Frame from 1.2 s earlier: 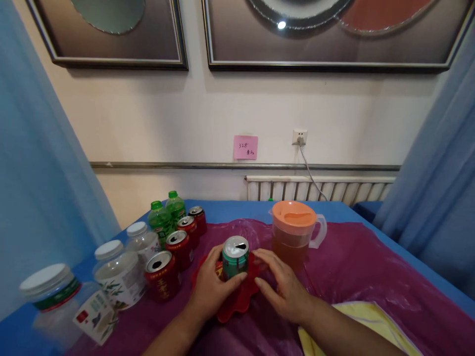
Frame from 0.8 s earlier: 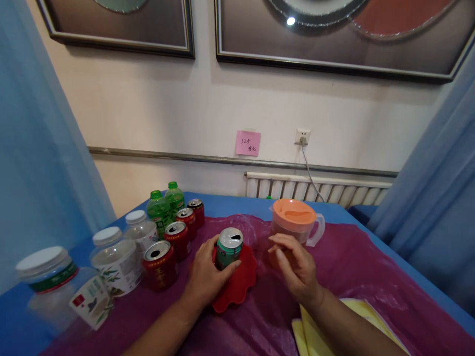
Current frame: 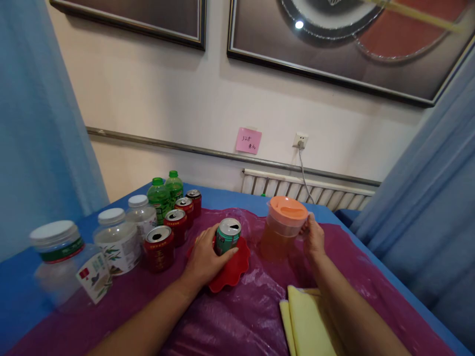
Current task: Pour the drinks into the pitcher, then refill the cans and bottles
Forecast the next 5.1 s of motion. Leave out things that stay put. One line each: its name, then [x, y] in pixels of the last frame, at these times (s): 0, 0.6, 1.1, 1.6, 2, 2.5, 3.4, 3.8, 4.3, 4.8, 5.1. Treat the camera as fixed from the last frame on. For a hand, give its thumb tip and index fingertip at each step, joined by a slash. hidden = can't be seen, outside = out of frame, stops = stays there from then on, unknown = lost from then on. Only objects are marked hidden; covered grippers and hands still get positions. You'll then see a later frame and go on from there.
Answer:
green drink can: [228, 235] [225, 239] [225, 240] [226, 243] [227, 245] [227, 246] [227, 247] [227, 251] stops
clear pitcher with orange lid: [284, 228] [281, 200] [275, 219] [275, 226] [271, 230] [268, 233] [266, 235] stops
left hand: [233, 247]/[223, 224] [231, 250]/[222, 226] [229, 252]/[222, 229] [231, 258]/[226, 229] [232, 262]/[228, 234] [234, 265]/[228, 236] [233, 266]/[228, 237] [232, 270]/[230, 241] [231, 273]/[229, 245] stops
right hand: [312, 214]/[308, 228] [316, 183]/[312, 199] [299, 193]/[301, 207] [291, 199]/[296, 210] [285, 202]/[293, 215] [280, 205]/[291, 218] [278, 207]/[289, 219] stops

